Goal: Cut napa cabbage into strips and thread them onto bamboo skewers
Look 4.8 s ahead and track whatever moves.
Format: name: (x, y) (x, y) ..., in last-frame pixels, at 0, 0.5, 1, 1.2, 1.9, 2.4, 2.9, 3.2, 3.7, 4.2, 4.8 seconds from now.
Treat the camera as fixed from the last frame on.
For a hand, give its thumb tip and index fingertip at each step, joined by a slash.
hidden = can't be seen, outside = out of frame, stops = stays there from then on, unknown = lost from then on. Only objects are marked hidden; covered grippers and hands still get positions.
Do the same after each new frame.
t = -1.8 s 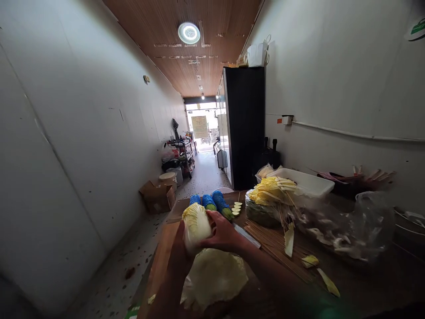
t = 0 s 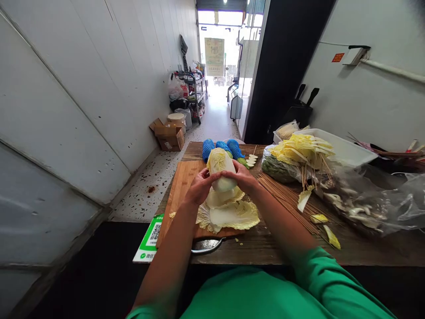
napa cabbage head: (221, 169) (225, 167) (232, 170) (237, 177) (254, 188) (245, 152) (199, 161) (194, 167) (223, 167) (212, 164) (205, 151)
yellow cabbage leaf: hidden hidden hidden (214, 170) (223, 175) (223, 140) hidden hidden hidden hidden hidden
pale yellow cabbage leaf: hidden hidden hidden hidden hidden hidden hidden hidden (216, 158) (217, 162) (200, 132)
left hand: (219, 174)/(220, 166) (222, 177)/(213, 158) (226, 177)/(222, 162) (212, 176)/(210, 163) (221, 174)/(222, 161) (238, 156)/(231, 142) (187, 164)/(197, 155) (185, 166)/(200, 160) (208, 150)/(216, 152) (213, 152)/(224, 149) (200, 139)/(214, 151)
right hand: (224, 173)/(222, 163) (228, 164)/(224, 161) (237, 158)/(226, 161) (244, 167)/(232, 170) (266, 182)/(246, 183) (249, 147)/(244, 151) (189, 163)/(217, 156) (186, 168)/(216, 160) (218, 162)/(227, 162) (228, 156)/(221, 158) (187, 146)/(219, 151)

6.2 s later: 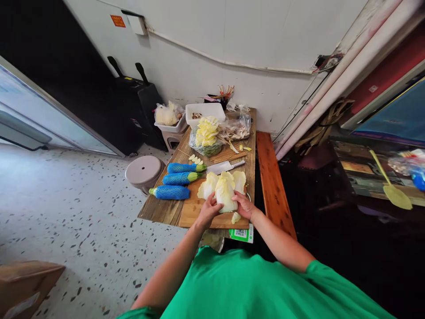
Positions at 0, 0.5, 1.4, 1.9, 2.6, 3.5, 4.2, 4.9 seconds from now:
napa cabbage head: (226, 192) (224, 197) (204, 198) (215, 192) (216, 194) (210, 196) (208, 195) (188, 204)
left hand: (225, 205)/(220, 192) (222, 202)/(221, 194) (201, 189)/(211, 193) (213, 190)/(219, 190) (214, 191)/(220, 192) (209, 196)/(216, 194) (207, 188)/(217, 193) (181, 198)/(193, 194)
right hand: (232, 199)/(226, 192) (231, 205)/(224, 200) (235, 179)/(236, 174) (224, 200)/(223, 179) (226, 206)/(220, 188) (228, 193)/(223, 178) (228, 177)/(226, 172) (220, 180)/(219, 182)

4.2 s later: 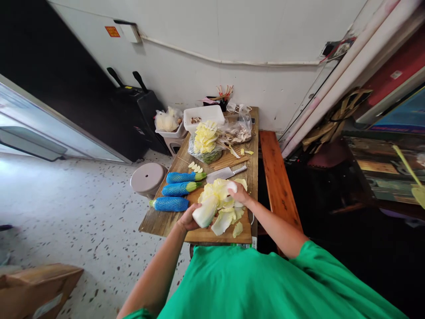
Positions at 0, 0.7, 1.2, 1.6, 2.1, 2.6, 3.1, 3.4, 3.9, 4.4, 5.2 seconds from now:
napa cabbage head: (206, 209) (185, 219) (200, 198) (224, 168) (211, 164) stops
steel cleaver: (222, 174) (222, 174) (222, 174) (222, 174) (222, 174) (222, 174) (222, 174) (231, 168) (237, 162) (257, 169) (207, 223)
large cabbage leaf: (223, 222) (223, 222) (223, 222) (223, 222) (229, 218) (228, 211) (228, 202) (220, 205) (220, 205) (220, 205) (217, 230)
white cabbage leaf: (226, 190) (218, 190) (220, 189) hidden hidden hidden hidden hidden hidden hidden hidden
left hand: (203, 204)/(215, 206) (177, 214)/(189, 209) (192, 194)/(199, 188) (213, 184)/(210, 176) (232, 229)/(235, 215) (222, 213)/(226, 207) (221, 204)/(226, 197) (238, 234)/(242, 227) (227, 222)/(230, 214) (206, 248)/(207, 247) (207, 236)/(210, 232)
right hand: (226, 190)/(224, 184) (218, 191)/(218, 193) (215, 203)/(216, 196) (223, 175)/(224, 165) (216, 167)/(216, 159) (236, 203)/(236, 195) (241, 169)/(237, 170) (240, 168)/(237, 169) (250, 160)/(249, 161) (261, 190)/(261, 191) (225, 236)/(226, 237)

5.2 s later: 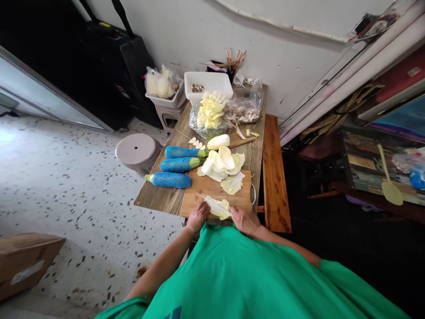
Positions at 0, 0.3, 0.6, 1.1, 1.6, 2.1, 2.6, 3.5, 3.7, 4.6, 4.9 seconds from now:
steel cleaver: (214, 201) (215, 198) (220, 195) (233, 190) (227, 201) (220, 202) (219, 203) (239, 167) (256, 168) (280, 171) (283, 174)
large cabbage leaf: (218, 208) (221, 207) (224, 207) (221, 213) (221, 202) (221, 206) (220, 205) (203, 195) (201, 185) stops
cabbage leaf strip: hidden hidden hidden hidden hidden hidden hidden (234, 198) (234, 198) (252, 155) (242, 150)
ragged cabbage leaf piece: (232, 183) (232, 183) (232, 183) (232, 183) (232, 183) (232, 183) (232, 183) (232, 183) (232, 183) (232, 183) (224, 182)
left hand: (210, 213)/(213, 209) (212, 214)/(216, 210) (213, 215)/(217, 211) (210, 210)/(211, 212) (214, 213)/(217, 209) (212, 214)/(216, 209) (211, 213)/(215, 208) (194, 202)/(197, 197) (193, 193)/(195, 186) (250, 165)/(250, 164) (252, 171)/(252, 168)
right hand: (232, 214)/(232, 215) (233, 211)/(234, 212) (237, 210)/(236, 211) (247, 209)/(242, 205) (238, 207)/(236, 206) (234, 208)/(235, 211) (233, 208)/(235, 209) (250, 185)/(247, 185) (264, 187)/(261, 189) (280, 192)/(277, 197) (283, 194)/(278, 198)

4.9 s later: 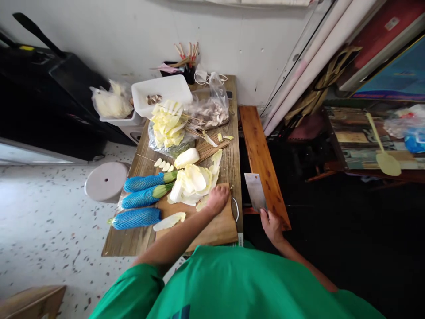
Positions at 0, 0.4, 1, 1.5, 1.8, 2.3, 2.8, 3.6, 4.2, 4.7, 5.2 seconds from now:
steel cleaver: (256, 192) (226, 201) (225, 207) (229, 205) (226, 205) (217, 208) (218, 206) (205, 238) (206, 237) (208, 236) (208, 233)
ragged cabbage leaf piece: (203, 204) (205, 221) hidden hidden hidden hidden hidden hidden hidden hidden hidden
pale cabbage leaf: hidden hidden hidden (185, 188) (181, 193) (172, 212) (204, 249) (212, 237) stops
left hand: (225, 190)/(226, 185) (217, 231)/(222, 220) unknown
right hand: (262, 212)/(260, 214) (242, 218)/(240, 216) (235, 227)/(235, 227) (239, 224)/(239, 226) (236, 223)/(236, 225) (229, 228)/(230, 230) (231, 226)/(231, 226) (222, 250)/(227, 252) (222, 242)/(228, 242) stops

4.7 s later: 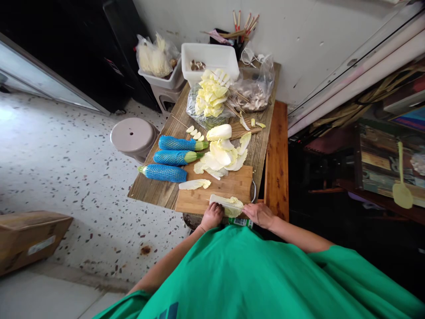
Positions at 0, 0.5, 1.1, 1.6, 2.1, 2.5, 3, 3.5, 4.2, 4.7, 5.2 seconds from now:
steel cleaver: (227, 204) (227, 202) (223, 203) (244, 190) (259, 186) (272, 184) (273, 184) (265, 181) (229, 207) (227, 204) (227, 202)
pale cabbage leaf: (228, 206) (228, 207) (221, 210) (199, 177) (196, 182) stops
cabbage leaf strip: hidden hidden (233, 196) (233, 196) (240, 194) (250, 164) (245, 141) stops
small oval cabbage leaf: hidden hidden hidden hidden hidden hidden (222, 149) (235, 198) (227, 206) stops
left hand: (222, 214)/(225, 210) (222, 214)/(224, 213) (216, 215)/(219, 212) (196, 187)/(198, 184) (225, 199)/(228, 193) (246, 179)/(245, 176) (225, 160)/(224, 156) (221, 206)/(224, 204) (220, 212)/(223, 209) stops
right hand: (243, 210)/(246, 213) (242, 211)/(245, 212) (242, 206)/(245, 207) (260, 206)/(259, 210) (269, 204)/(265, 203) (281, 203)/(275, 202) (281, 200)/(275, 200) (271, 201)/(265, 199) (244, 217)/(246, 221) (248, 213)/(250, 215) (245, 209)/(247, 211)

